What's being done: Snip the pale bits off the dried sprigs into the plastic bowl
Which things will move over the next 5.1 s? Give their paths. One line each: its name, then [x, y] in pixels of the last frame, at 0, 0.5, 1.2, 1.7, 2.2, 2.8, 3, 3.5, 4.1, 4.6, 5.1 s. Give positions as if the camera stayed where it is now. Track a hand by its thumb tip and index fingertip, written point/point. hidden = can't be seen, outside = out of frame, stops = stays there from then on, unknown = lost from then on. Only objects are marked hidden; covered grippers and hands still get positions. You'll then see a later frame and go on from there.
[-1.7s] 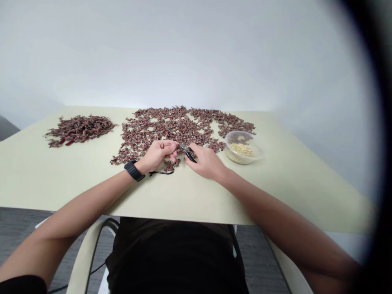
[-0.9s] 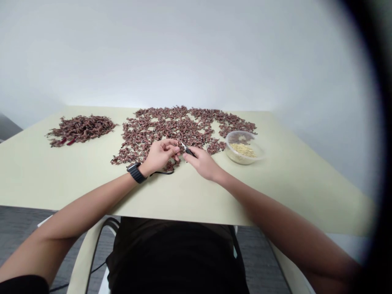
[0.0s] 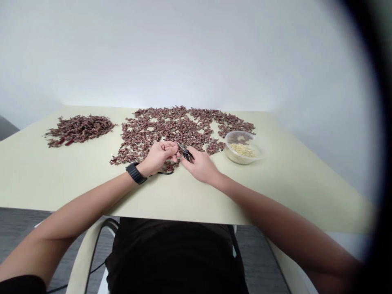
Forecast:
small reddish-brown dried sprig: [176, 146] [176, 147] [177, 145] [177, 146] [175, 148] [176, 148] [176, 147] [176, 146] [176, 146] [144, 126] [111, 124]
left hand: [180, 148]/[179, 148] [183, 151]/[179, 149] [179, 146]/[179, 146] [177, 147]/[176, 152] [174, 149]/[176, 151] [175, 152]/[176, 151] [176, 148]/[176, 151] [181, 149]/[178, 145] [180, 146]/[175, 142] [149, 125]/[144, 125] [120, 125]/[116, 120]
right hand: [182, 158]/[186, 159] [181, 157]/[179, 162] [185, 156]/[191, 157] [188, 157]/[192, 155] [190, 161]/[191, 157] [188, 160]/[190, 158] [186, 160]/[188, 159] [182, 158]/[184, 161] [187, 154]/[192, 157] [187, 154]/[193, 158] [186, 160]/[190, 157]

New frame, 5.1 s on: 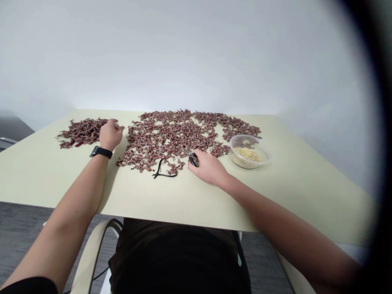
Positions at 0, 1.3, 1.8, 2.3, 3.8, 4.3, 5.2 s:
black-handled snips: [193, 158] [198, 179] stops
small reddish-brown dried sprig: hidden hidden [170, 142] [159, 128] [191, 154] [190, 156] [185, 157]
left hand: [127, 127]/[123, 123] [167, 143]/[175, 140] [172, 142]/[175, 143] [160, 129]/[163, 131] [190, 157]/[191, 155] [188, 160]/[190, 158] [186, 153]/[185, 156]
right hand: [190, 163]/[195, 160] [238, 136]/[235, 136] [237, 148]/[239, 148] [240, 140]/[240, 141] [191, 155]/[191, 156] [190, 157]/[191, 159] [180, 163]/[183, 166]

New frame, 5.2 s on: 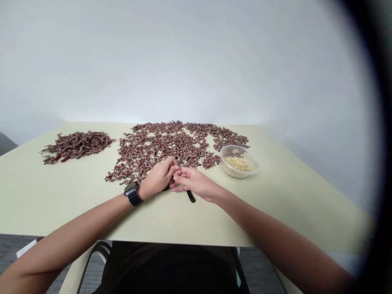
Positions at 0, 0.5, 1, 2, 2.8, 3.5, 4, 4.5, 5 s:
small reddish-brown dried sprig: [177, 170] [176, 169] [180, 169] [180, 168] [178, 169] [178, 169] [182, 165] [185, 161] [189, 157]
small reddish-brown dried sprig: hidden hidden hidden hidden [158, 133] [171, 149] [175, 164] [179, 167] [180, 165]
left hand: [178, 166]/[177, 168] [178, 163]/[178, 166] [158, 136]/[158, 136] [158, 137]/[159, 138] [161, 135]/[159, 133] [170, 148]/[171, 146] [179, 166]/[177, 167] [181, 171]/[185, 168] [182, 175]/[182, 167]
right hand: [172, 177]/[175, 179] [174, 176]/[179, 178] [177, 172]/[180, 175] [177, 172]/[181, 175] [177, 173]/[181, 176] [177, 173]/[180, 176] [175, 173]/[178, 174] [175, 170]/[176, 172] [193, 156]/[190, 158]

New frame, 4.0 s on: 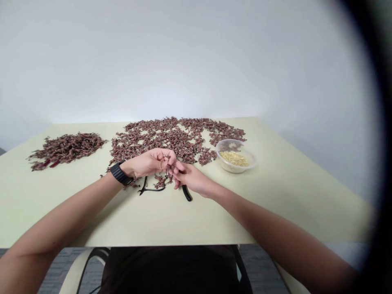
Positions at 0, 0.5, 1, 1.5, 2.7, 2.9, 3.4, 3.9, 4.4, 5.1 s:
small reddish-brown dried sprig: [176, 164] [180, 160] [183, 155] [184, 163] [185, 162] [185, 162] [181, 161] stops
small reddish-brown dried sprig: [167, 164] [172, 167] [174, 165] [182, 172] [185, 174] [184, 171] [176, 163] stops
left hand: [171, 166]/[170, 166] [174, 171]/[179, 167] [176, 175]/[176, 166] [181, 185]/[182, 178] [189, 177]/[190, 182] [188, 175]/[188, 176] [178, 162]/[176, 163] [178, 162]/[176, 161] stops
right hand: [170, 172]/[173, 174] [169, 169]/[171, 171] [187, 154]/[185, 156] [187, 155]/[186, 158] [187, 157]/[185, 161] [188, 155]/[186, 159] [183, 157]/[182, 159] [181, 160]/[181, 162] stops

